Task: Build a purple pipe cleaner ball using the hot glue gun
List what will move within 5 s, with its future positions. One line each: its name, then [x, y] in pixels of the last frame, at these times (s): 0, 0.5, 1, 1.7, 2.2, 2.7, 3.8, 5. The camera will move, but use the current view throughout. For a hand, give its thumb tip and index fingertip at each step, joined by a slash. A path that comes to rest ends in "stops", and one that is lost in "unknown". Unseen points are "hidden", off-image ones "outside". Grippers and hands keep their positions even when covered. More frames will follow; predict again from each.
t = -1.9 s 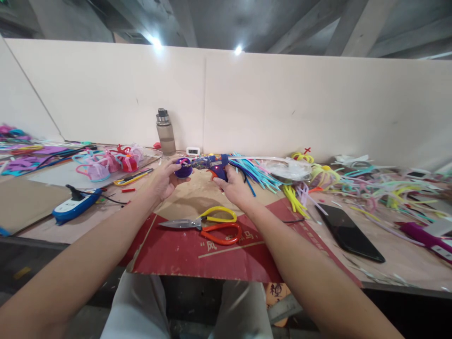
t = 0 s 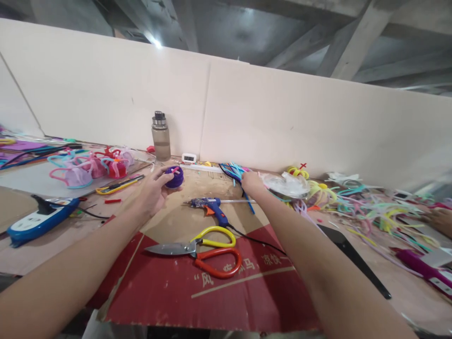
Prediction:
purple pipe cleaner ball: [174, 177] [176, 178] [171, 178] [173, 177] [173, 178] [174, 179] [188, 189] [191, 191]
long purple pipe cleaner: hidden [243, 166] [271, 152] [257, 208] [254, 197] [260, 211] [236, 203] [238, 219]
left hand: [175, 175]/[175, 169] [177, 176]/[177, 171] [173, 175]/[173, 169] [174, 176]/[174, 169] [175, 177]/[175, 171] [175, 176]/[176, 170] [186, 186]/[191, 180] [189, 188]/[192, 182]
right hand: [245, 182]/[244, 181] [250, 175]/[249, 175] [268, 154]/[267, 155] [266, 211]/[254, 213] [258, 202]/[252, 202] [262, 215]/[258, 217] [219, 196]/[215, 199] [211, 208]/[206, 211]

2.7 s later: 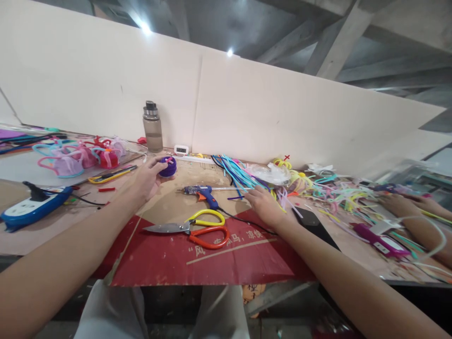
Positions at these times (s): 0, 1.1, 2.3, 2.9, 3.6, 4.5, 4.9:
purple pipe cleaner ball: [167, 167] [181, 176] [184, 177] [183, 176] [188, 181] stops
long purple pipe cleaner: [246, 196] [224, 187] [226, 202] [233, 192] [230, 191] [249, 198] [246, 197]
left hand: [168, 164]/[169, 159] [179, 173]/[184, 168] [182, 174]/[185, 169] [182, 173]/[186, 168] [187, 179]/[191, 174] stops
right hand: [248, 199]/[244, 201] [210, 181]/[206, 184] [203, 193]/[198, 196] [213, 181]/[210, 182] [209, 185]/[205, 185] [207, 188]/[204, 193] [208, 187]/[205, 193]

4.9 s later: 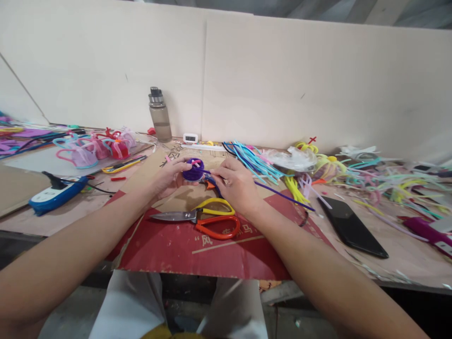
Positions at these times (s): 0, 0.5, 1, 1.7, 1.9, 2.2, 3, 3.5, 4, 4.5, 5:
long purple pipe cleaner: [258, 184] [261, 183] [258, 181] [259, 190] [260, 191] [259, 191] [258, 195] [259, 195] [259, 195] [259, 196] [249, 197]

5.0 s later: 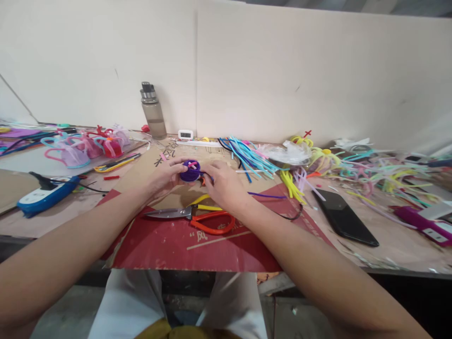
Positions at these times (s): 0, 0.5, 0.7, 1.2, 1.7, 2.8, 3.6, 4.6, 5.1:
long purple pipe cleaner: [244, 192] [245, 185] [244, 180] [247, 185] [251, 183] [249, 183] [250, 185] [249, 191] [249, 194]
right hand: [205, 174]/[198, 173] [203, 170]/[203, 176] [202, 172]/[201, 178] [202, 173]/[201, 179] [202, 174]/[200, 177] [202, 176]/[200, 180] [202, 177]/[200, 181] stops

